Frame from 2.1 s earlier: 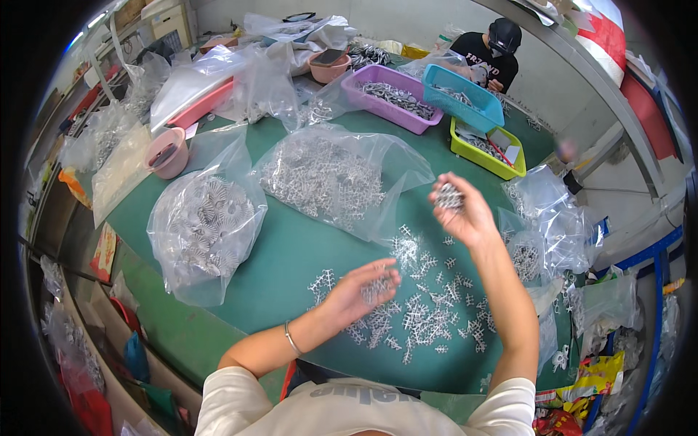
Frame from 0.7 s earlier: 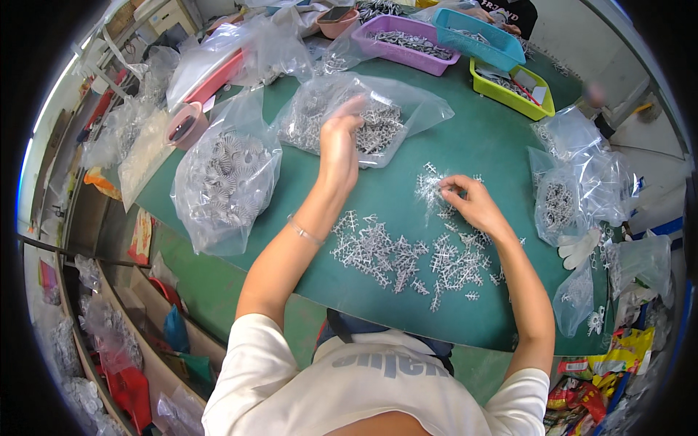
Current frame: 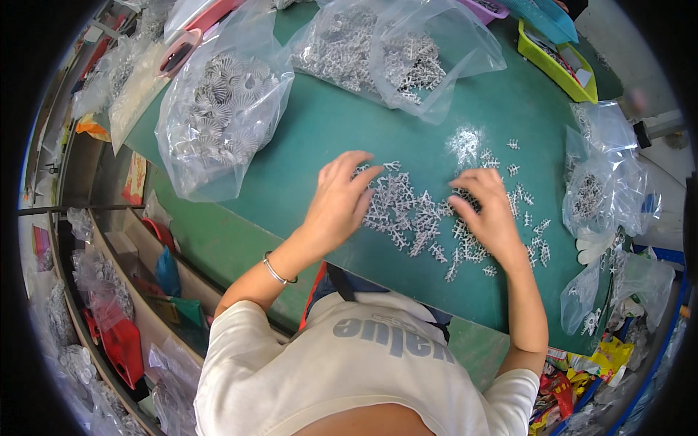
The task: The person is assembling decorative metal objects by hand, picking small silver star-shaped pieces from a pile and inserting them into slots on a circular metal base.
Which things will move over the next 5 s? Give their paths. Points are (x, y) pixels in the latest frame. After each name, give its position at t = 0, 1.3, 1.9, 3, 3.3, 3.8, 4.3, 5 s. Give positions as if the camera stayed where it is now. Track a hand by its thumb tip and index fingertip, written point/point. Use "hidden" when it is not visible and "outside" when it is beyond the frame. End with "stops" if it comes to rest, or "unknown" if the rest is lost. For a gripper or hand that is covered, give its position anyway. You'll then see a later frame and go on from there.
left hand: (373, 196)/(380, 170) (388, 195)/(388, 181) (268, 134)/(264, 106) (361, 194)/(363, 180) (347, 182)/(351, 177) (344, 201)/(344, 189) (353, 250)/(352, 224) (349, 215)/(341, 198)
right hand: (450, 201)/(454, 188) (448, 195)/(453, 196) (460, 195)/(463, 192) (472, 229)/(480, 231) (470, 224)/(476, 214) (394, 209)/(397, 198) (387, 235)/(388, 217) (381, 201)/(394, 185)

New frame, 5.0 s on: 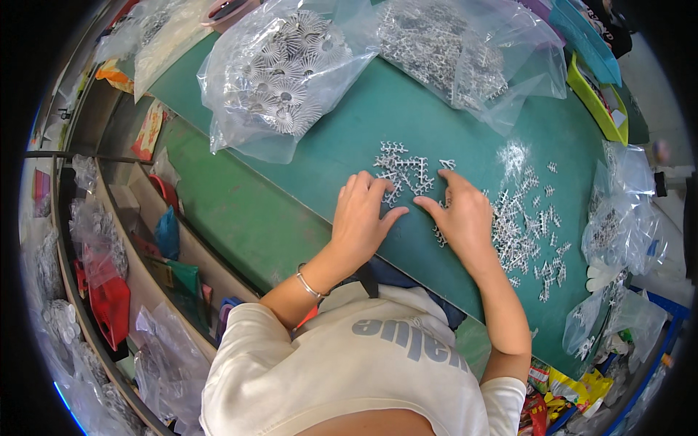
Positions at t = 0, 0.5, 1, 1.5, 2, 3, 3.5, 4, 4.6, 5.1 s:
bunch of silver branch-shaped pieces: hidden hidden (474, 186) (482, 187) (507, 215) (498, 247) (513, 246) (455, 270) (449, 246) (450, 235)
left hand: (393, 205)/(390, 186) (358, 174)/(369, 176) (386, 183)/(382, 164) (405, 165)/(404, 157) (411, 166)/(407, 159) (434, 228)/(437, 223) (445, 225)/(461, 225) (464, 225)/(486, 251) (456, 210)/(462, 220) (463, 200)/(462, 209)
right hand: (428, 196)/(442, 183) (417, 197)/(439, 181) (475, 156)/(458, 151) (466, 178)/(458, 166) (518, 191)/(505, 196) (476, 241)/(481, 238) (496, 237)/(501, 241) (448, 265)/(458, 246) (509, 246)/(523, 238) (535, 250)/(535, 248)

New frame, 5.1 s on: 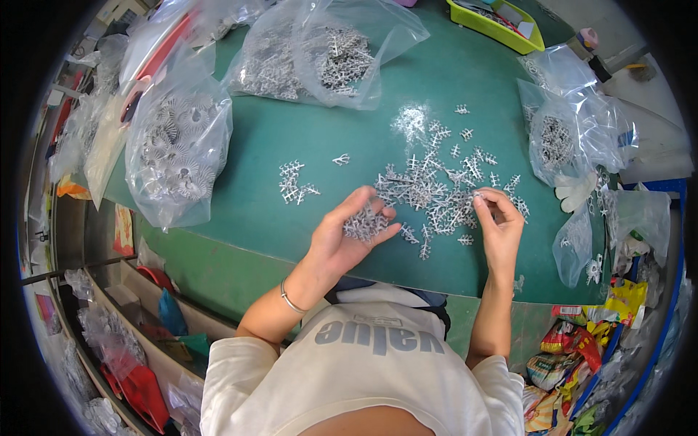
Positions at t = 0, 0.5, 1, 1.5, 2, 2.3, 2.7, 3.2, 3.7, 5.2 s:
bunch of silver branch-shaped pieces: (364, 225) (381, 240) (379, 245) (387, 244) (390, 222) (394, 232) (397, 240) (391, 245) (393, 240) (390, 249)
interlocked silver branch-shaped pieces: hidden hidden (478, 210) (465, 205) (430, 221) (438, 227) (436, 236) (437, 243) (431, 241) (437, 247)
left hand: (362, 187)/(366, 196) (389, 218)/(398, 210) (385, 222)/(395, 212) (400, 227)/(406, 220) (417, 217)/(418, 216) (420, 230)/(417, 225) (420, 235)/(418, 230) (417, 250)/(419, 254) (421, 242)/(422, 244) (419, 255)/(416, 253)
right hand: (475, 200)/(476, 197) (477, 207)/(473, 195) (485, 211)/(482, 205) (473, 208)/(474, 209) (441, 227)/(440, 211) (448, 227)/(447, 212) (448, 236)/(450, 221) (451, 240)/(454, 229) (439, 237)/(433, 248) (448, 245)/(440, 265)

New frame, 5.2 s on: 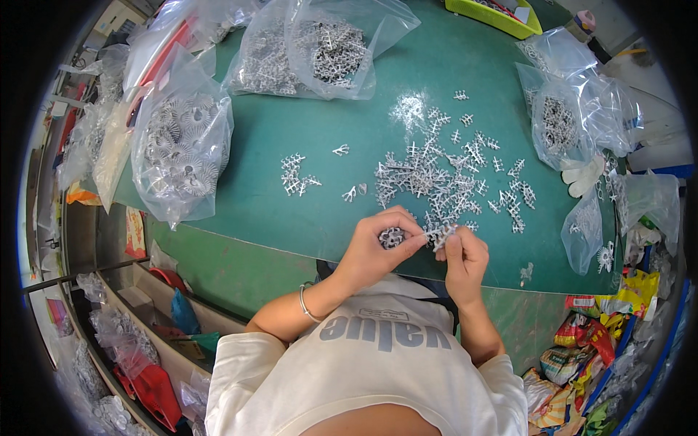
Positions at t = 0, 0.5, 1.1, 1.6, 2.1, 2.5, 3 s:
bunch of silver branch-shaped pieces: (392, 237) (396, 246) (389, 233) (396, 236) (413, 254) (380, 222) (353, 167)
interlocked silver branch-shaped pieces: (440, 233) (442, 237) (488, 236) (500, 209) hidden hidden hidden
left hand: (421, 242)/(419, 240) (424, 246)/(423, 240) (417, 232)/(422, 221) (423, 239)/(428, 227) (426, 224)/(441, 226) (391, 207)/(402, 192) (365, 140)/(373, 126)
right hand: (450, 231)/(444, 252) (451, 230)/(451, 253) (499, 226)/(499, 241) (501, 218)/(500, 238) (436, 244)/(438, 242) (463, 187)/(465, 173) (397, 181)/(403, 164)

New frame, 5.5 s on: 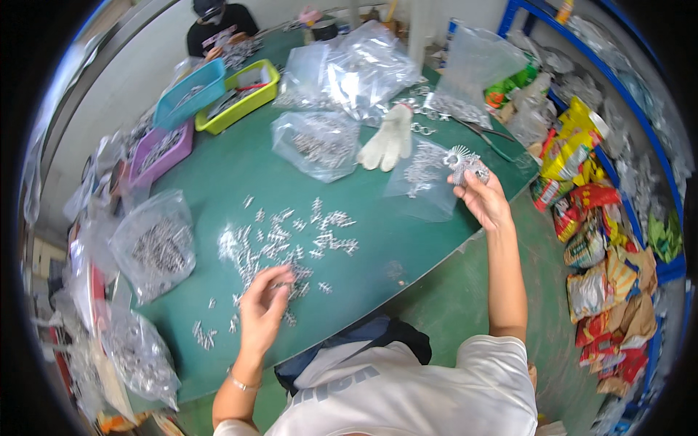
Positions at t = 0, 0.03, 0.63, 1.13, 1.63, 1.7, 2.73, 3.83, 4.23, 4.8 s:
round spoked silver piece: (458, 159) (445, 163) (293, 243) (288, 268) (289, 280) (289, 281) (316, 247) (285, 271) (289, 274) (289, 290)
cluster of silver spoked and branched pieces: (473, 172) (463, 174) (350, 236) (341, 246) (331, 256) (332, 256) (324, 250) (322, 262) (315, 259) (317, 264)
left hand: (286, 291)/(287, 269) (295, 286)/(295, 262) (287, 245)/(296, 243) (281, 270)/(286, 267) (281, 286)/(286, 283) (281, 285)/(286, 284) (308, 301)/(305, 291) (285, 277)/(277, 255) (286, 281)/(278, 265) (288, 286)/(282, 270)
right hand: (465, 172)/(460, 160) (455, 178)/(449, 164) (337, 232)/(326, 222) (315, 257)/(313, 250) (315, 270)/(314, 268) (316, 272)/(315, 269) (314, 230)/(303, 232) (307, 254)/(297, 242) (297, 266)/(296, 259) (297, 267)/(301, 266)

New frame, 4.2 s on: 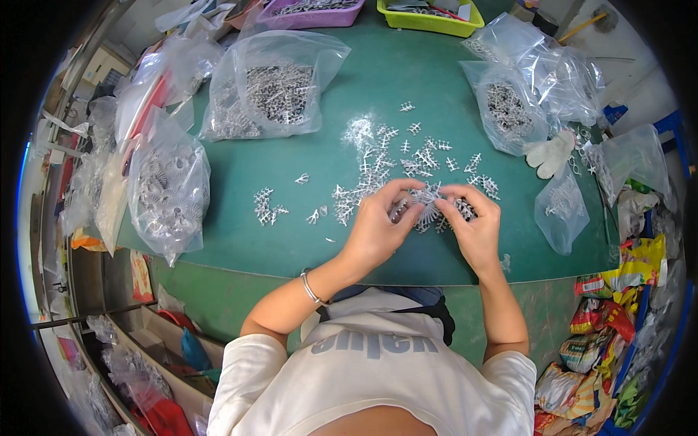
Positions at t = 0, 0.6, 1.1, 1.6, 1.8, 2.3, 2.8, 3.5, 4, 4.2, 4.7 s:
round spoked silver piece: (426, 205) (417, 220) (415, 229) (423, 232) (406, 214) (373, 188) (373, 188) hidden hidden hidden hidden
cluster of silver spoked and branched pieces: (462, 209) (461, 215) (462, 217) (462, 221) (467, 205) (465, 205) (437, 205) (425, 206) (430, 206) (454, 216) (448, 195)
round spoked silver piece: hidden hidden hidden hidden hidden hidden (427, 207) (421, 198) (417, 197) (407, 189) (388, 174)
left hand: (418, 209)/(420, 189) (419, 216)/(429, 198) (417, 225)/(429, 209) (416, 227)/(423, 214) (400, 213)/(406, 199) (362, 186)/(366, 166) (419, 211)/(412, 204) (409, 203)/(404, 203) (407, 205)/(399, 205) (402, 198)/(393, 201) (381, 186)/(379, 184)
right hand: (440, 203)/(442, 196) (440, 205)/(442, 206) (442, 204)/(442, 206) (447, 207)/(446, 207) (449, 194)/(449, 199) (474, 177)/(449, 177) (433, 214)/(437, 175) (423, 210)/(431, 215) (434, 199)/(439, 194) (437, 201)/(441, 195) (447, 198)/(441, 178)

